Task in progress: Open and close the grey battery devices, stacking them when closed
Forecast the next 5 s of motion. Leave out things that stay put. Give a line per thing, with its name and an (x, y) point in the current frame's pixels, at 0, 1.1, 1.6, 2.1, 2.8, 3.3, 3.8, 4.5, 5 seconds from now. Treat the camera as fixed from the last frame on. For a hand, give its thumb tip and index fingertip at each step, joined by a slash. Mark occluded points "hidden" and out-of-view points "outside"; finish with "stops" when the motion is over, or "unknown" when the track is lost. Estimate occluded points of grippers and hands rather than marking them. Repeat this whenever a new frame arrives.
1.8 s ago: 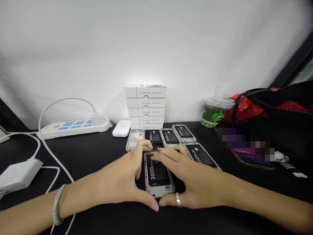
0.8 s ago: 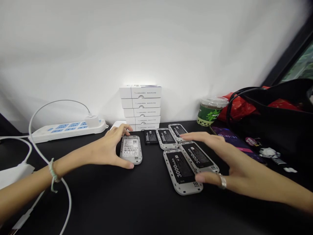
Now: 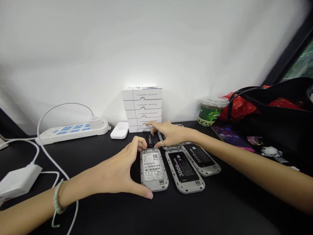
grey battery device: (184, 170) (184, 170) (184, 170) (184, 170) (184, 172) (158, 182) (154, 183) (134, 142) (134, 142)
grey battery device: (154, 169) (152, 170) (160, 158) (182, 131) stops
black 3000mAh battery: (183, 167) (183, 167) (183, 167) (183, 167) (184, 168) (156, 179) (153, 179) (163, 147) (152, 138)
black 3000mAh battery: (153, 139) (153, 168) (160, 155) (181, 129) stops
left hand: (154, 199)/(148, 150) (157, 197)/(142, 146) (155, 178)/(141, 138) (147, 181)/(139, 174) (148, 181)/(140, 174) (159, 218)/(149, 145) (159, 218)/(148, 140) (135, 152)/(135, 132) (132, 152)/(133, 132)
right hand: (156, 148)/(145, 129) (157, 196)/(144, 144) (164, 184)/(151, 128) (184, 143)/(172, 120) (198, 201)/(173, 147) (161, 221)/(139, 156) (164, 226)/(141, 161) (161, 148)/(160, 142) (158, 146)/(150, 140)

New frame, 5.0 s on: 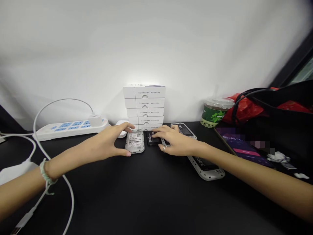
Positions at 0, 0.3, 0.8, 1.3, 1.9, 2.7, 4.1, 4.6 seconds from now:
grey battery device: (135, 142) (135, 151) stops
grey battery device: (184, 131) (184, 131) (184, 131) (184, 131) (184, 131) (184, 131) (153, 160) (133, 136)
grey battery device: (170, 139) (170, 139) (169, 140) (163, 181) (141, 145) (135, 139) hidden (134, 147)
black 3000mAh battery: (184, 129) (184, 129) (184, 129) (184, 129) (184, 129) (184, 129) (162, 162) (155, 136)
black 3000mAh battery: (170, 137) (170, 137) (169, 138) (163, 177) (162, 130) (155, 136) hidden hidden
left hand: (132, 152)/(134, 131) (140, 170)/(128, 163) (150, 202)/(136, 191) (165, 225)/(159, 158) (143, 162)/(139, 130) (134, 152)/(140, 137) (150, 183)/(154, 138) (135, 147)/(130, 125)
right hand: (160, 147)/(151, 140) (160, 153)/(159, 138) (172, 156)/(167, 132) (165, 221)/(157, 166) (161, 132)/(168, 122) (177, 145)/(167, 121) (160, 169)/(158, 140) (156, 132)/(158, 127)

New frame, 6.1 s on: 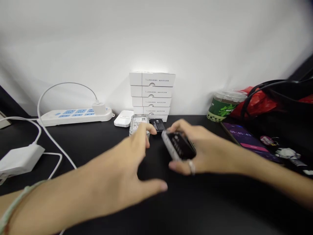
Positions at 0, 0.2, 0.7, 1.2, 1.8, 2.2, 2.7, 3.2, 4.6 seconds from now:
grey battery device: (178, 146) (166, 168) (172, 181) (144, 124) (141, 121) (144, 119) stops
grey battery device: (209, 152) (209, 152) (209, 152) (209, 152) (209, 152) (209, 152) (172, 181) (166, 153) (144, 116)
black 3000mAh battery: (180, 144) (168, 167) (174, 174) (168, 120) (158, 123) (160, 123) (160, 123) hidden hidden
black 3000mAh battery: (208, 149) (208, 149) (208, 149) (208, 149) (208, 149) (208, 149) (172, 176) (178, 151) (161, 121)
left hand: (165, 177)/(157, 137) (176, 216)/(170, 144) (165, 201)/(176, 152) (145, 137)/(136, 105) (141, 131)/(141, 110) (153, 147)/(151, 143) (167, 225)/(165, 162) (165, 177)/(164, 133) (138, 177)/(127, 178)
right hand: (170, 165)/(171, 136) (154, 189)/(157, 157) (159, 177)/(169, 157) (167, 119)/(170, 112) (160, 122)/(159, 119) (217, 166)/(189, 126) (185, 221)/(168, 165) (178, 164)/(190, 133) (180, 153)/(194, 156)

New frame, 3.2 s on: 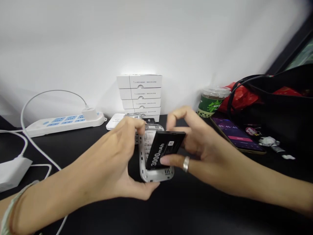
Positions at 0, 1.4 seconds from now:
grey battery device: (155, 153) (133, 118)
black 3000mAh battery: (165, 150) (152, 122)
left hand: (155, 177)/(149, 134) (130, 180)/(119, 182)
right hand: (164, 163)/(172, 133) (171, 151)/(185, 153)

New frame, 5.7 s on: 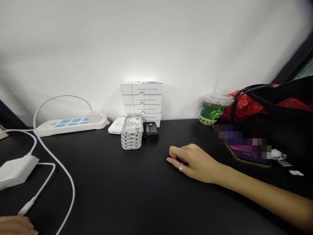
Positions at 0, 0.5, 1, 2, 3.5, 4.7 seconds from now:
grey battery device: (132, 136) (132, 136) (132, 136) (132, 136) (132, 136) (132, 129)
grey battery device: (132, 124) (132, 124) (132, 124) (150, 181) (154, 178) (168, 136)
black 3000mAh battery: (151, 129) (151, 129) (151, 129) (151, 129) (154, 173) (167, 134)
right hand: (169, 160)/(181, 161) (169, 159)/(181, 162) (169, 159)/(181, 162) (168, 159)/(179, 163) (153, 170)/(152, 154) (169, 150)/(162, 129)

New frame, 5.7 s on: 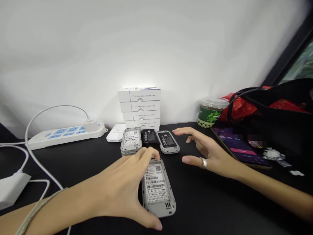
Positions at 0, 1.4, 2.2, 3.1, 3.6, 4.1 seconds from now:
grey battery device: (131, 140) (131, 140) (131, 140) (131, 140) (151, 162) (162, 180)
grey battery device: (157, 187) (156, 181) (173, 171) (181, 135) stops
black 3000mAh battery: (149, 136) (154, 171) (173, 166) (181, 133) stops
left hand: (159, 228)/(160, 161) (159, 220)/(146, 156) (161, 224)/(151, 162) (128, 150)/(130, 123) (144, 181)/(144, 140) (165, 222)/(154, 155)
right hand: (180, 159)/(175, 136) (158, 198)/(153, 158) (185, 199)/(166, 147) (188, 145)/(186, 124) (191, 151)/(188, 130) (169, 153)/(161, 135)

